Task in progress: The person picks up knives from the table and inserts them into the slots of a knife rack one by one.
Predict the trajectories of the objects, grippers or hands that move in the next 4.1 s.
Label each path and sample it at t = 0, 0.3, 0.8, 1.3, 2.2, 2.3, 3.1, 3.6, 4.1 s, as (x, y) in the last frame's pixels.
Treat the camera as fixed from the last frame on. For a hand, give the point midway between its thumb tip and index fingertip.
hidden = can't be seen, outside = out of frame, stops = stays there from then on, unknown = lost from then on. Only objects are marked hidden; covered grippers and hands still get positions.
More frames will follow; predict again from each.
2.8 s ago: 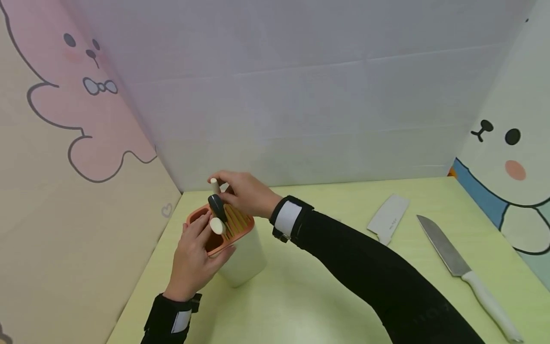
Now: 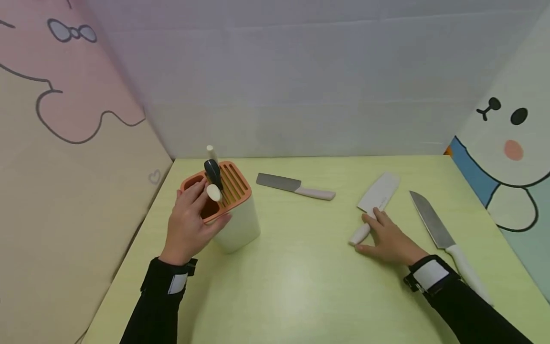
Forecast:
white cleaver: (373, 204) (367, 214) (360, 228) (361, 230) (373, 225) (375, 224) (409, 217) (409, 218) (408, 203)
right hand: (358, 231) (352, 245) (341, 263) (345, 268) (361, 247) (366, 242) (419, 217) (426, 218) (426, 200)

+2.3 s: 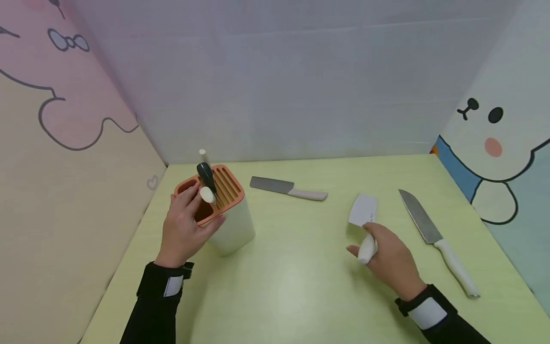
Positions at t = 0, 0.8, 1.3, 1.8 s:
white cleaver: (364, 222) (396, 214) (397, 215) (393, 200)
right hand: (357, 240) (405, 214) (412, 215) (410, 197)

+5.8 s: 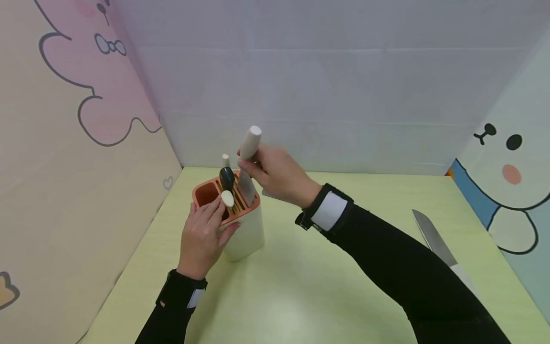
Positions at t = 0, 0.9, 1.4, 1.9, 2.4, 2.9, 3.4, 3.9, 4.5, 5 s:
white cleaver: (247, 170) (240, 175) (240, 176) (238, 181) stops
right hand: (239, 163) (237, 178) (238, 182) (238, 187) (238, 192) (248, 187) (310, 186) (319, 205) (310, 206) (315, 208)

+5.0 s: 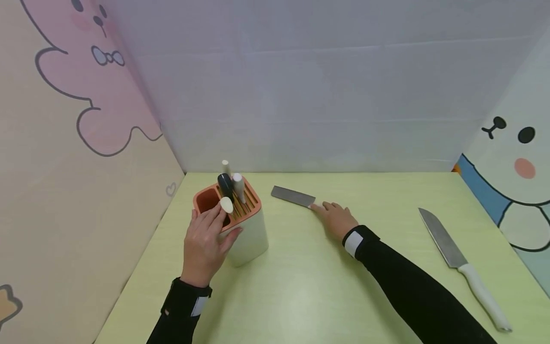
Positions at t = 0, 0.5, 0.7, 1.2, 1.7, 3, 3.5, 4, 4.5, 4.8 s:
rectangular steel knife with pale pink handle: (309, 203) (322, 209) (326, 213) (333, 224) (333, 226) (327, 226) (333, 221) (333, 216) (349, 194) (341, 190)
right hand: (319, 210) (331, 218) (335, 223) (341, 237) (339, 241) (338, 245) (334, 231) (338, 223) (357, 203) (355, 194)

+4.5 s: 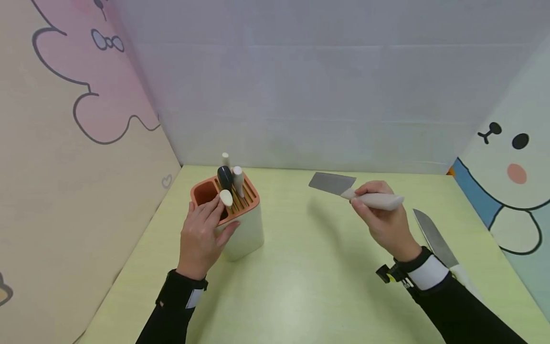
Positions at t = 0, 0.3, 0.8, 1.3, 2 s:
rectangular steel knife with pale pink handle: (348, 189) (339, 186) (340, 185) (325, 154) (281, 150)
right hand: (354, 201) (353, 191) (353, 191) (339, 154) (285, 145)

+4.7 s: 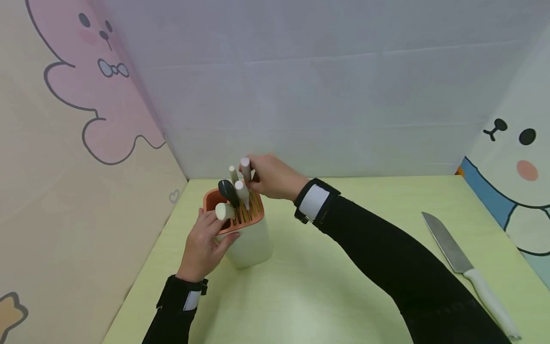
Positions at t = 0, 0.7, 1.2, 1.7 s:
right hand: (245, 180) (245, 184) (270, 180) (358, 177)

